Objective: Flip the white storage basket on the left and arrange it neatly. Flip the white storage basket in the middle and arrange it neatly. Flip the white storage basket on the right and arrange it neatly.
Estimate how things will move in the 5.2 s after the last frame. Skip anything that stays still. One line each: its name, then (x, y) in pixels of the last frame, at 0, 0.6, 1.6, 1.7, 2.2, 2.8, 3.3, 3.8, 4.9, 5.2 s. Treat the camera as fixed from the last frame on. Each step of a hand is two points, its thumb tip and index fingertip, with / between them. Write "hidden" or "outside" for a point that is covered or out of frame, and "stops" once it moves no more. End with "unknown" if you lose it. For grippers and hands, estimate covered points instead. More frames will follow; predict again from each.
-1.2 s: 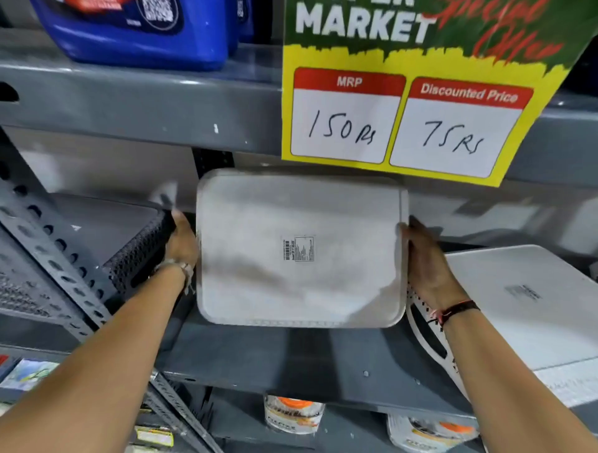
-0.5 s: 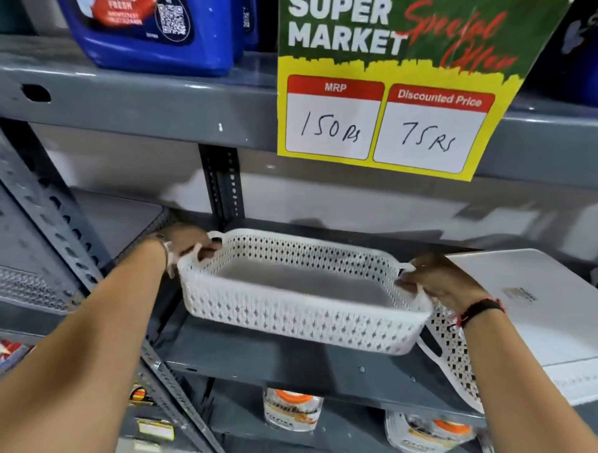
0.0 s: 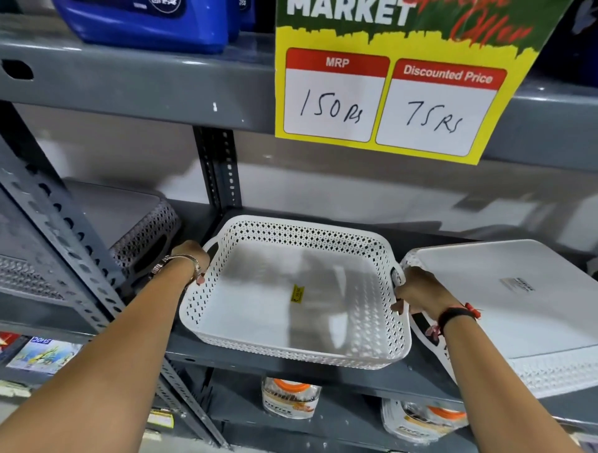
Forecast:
white perforated storage basket: (295, 291) (276, 287) stops
white perforated storage basket: (514, 313) (514, 313) (573, 250) (549, 286) (490, 319) (475, 317) (421, 314) stops
left hand: (199, 264)/(200, 272) (418, 229)/(407, 227) (432, 192)/(456, 214) (438, 220)/(453, 236) (421, 294)/(409, 297) (446, 272)/(427, 260) outside outside outside outside
right hand: (403, 291)/(397, 290) (554, 251)/(558, 256) outside outside outside outside outside outside outside outside

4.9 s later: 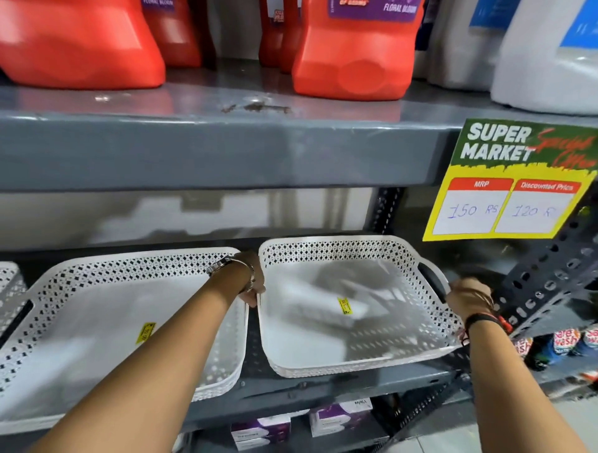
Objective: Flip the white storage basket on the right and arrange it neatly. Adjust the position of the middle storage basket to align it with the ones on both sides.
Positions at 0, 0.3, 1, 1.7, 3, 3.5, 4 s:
white perforated storage basket: (126, 332) (126, 332) (176, 326) (183, 326) (186, 316) (181, 326) (180, 327)
left hand: (260, 290)/(258, 291) (262, 281)/(251, 296) (4, 308)/outside (7, 307)/(24, 296) (6, 314)/(20, 276) outside/(4, 285) outside
right hand: (455, 297)/(454, 298) (439, 284)/(449, 287) (233, 283)/(251, 263) (250, 295)/(248, 261) (251, 297)/(250, 262) (250, 306)/(250, 272) (249, 305)/(249, 271)

